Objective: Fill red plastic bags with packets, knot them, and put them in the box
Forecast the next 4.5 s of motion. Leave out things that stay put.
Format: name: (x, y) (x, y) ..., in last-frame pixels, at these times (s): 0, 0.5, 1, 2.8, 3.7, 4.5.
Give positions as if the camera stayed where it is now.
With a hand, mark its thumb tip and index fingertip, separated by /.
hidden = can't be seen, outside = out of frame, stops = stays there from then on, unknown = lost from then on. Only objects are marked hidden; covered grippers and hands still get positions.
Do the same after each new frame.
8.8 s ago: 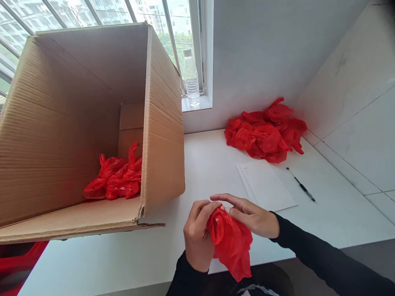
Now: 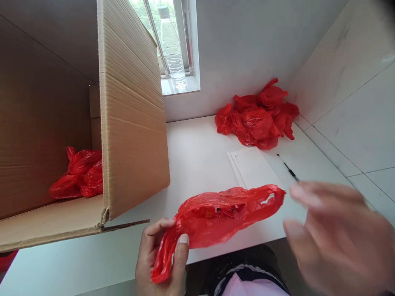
red plastic bag with packets: (216, 219) (211, 221) (211, 219) (206, 254) (213, 227) (211, 217)
left hand: (183, 233)/(172, 225) (193, 229)/(193, 217) (187, 227)/(179, 208) (212, 225)/(222, 238) (204, 220)/(210, 214) (212, 240)/(210, 216)

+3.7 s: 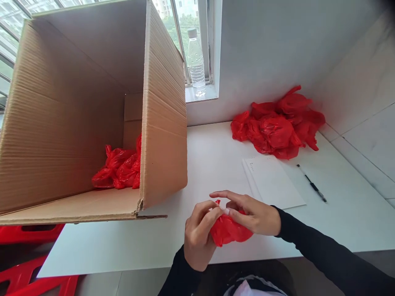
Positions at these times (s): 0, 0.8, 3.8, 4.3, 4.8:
red plastic bag with packets: (230, 228) (225, 220) (116, 141) stops
red plastic bag with packets: hidden hidden hidden (278, 128) (276, 157)
left hand: (219, 220)/(227, 215) (224, 242)/(224, 218) unknown
right hand: (226, 210)/(214, 201) (242, 225)/(240, 222) unknown

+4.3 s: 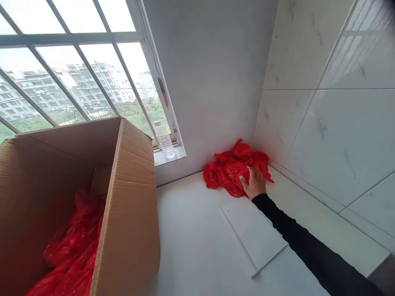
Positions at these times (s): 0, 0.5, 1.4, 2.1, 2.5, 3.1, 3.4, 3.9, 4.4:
red plastic bag with packets: (242, 176) (246, 207) outside outside outside outside outside outside outside
right hand: (242, 177)/(246, 169) (244, 204)/(241, 200) outside (255, 272)/(249, 271) (242, 289)/(239, 281) (254, 265)/(250, 261) (258, 283)/(249, 262) outside unknown

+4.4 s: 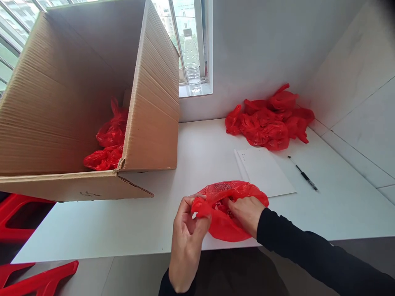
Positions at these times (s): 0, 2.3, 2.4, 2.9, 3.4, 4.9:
red plastic bag with packets: (227, 211) (219, 210) (219, 211) (220, 212) (221, 213) (222, 215)
left hand: (207, 209)/(206, 201) (192, 206)/(195, 232) (191, 206)/(194, 232) (192, 208)/(196, 233) (193, 206)/(198, 230) (198, 204)/(203, 230)

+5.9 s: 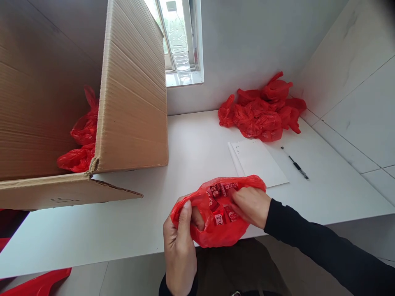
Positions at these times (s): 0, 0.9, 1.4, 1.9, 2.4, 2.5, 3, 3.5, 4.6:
right hand: (235, 203)/(237, 202) (237, 193)/(245, 204) (224, 219)/(218, 220) (221, 213)/(222, 214) (210, 203)/(214, 201) (210, 196)/(215, 202) (236, 211)/(234, 203) (233, 210)/(240, 208) unknown

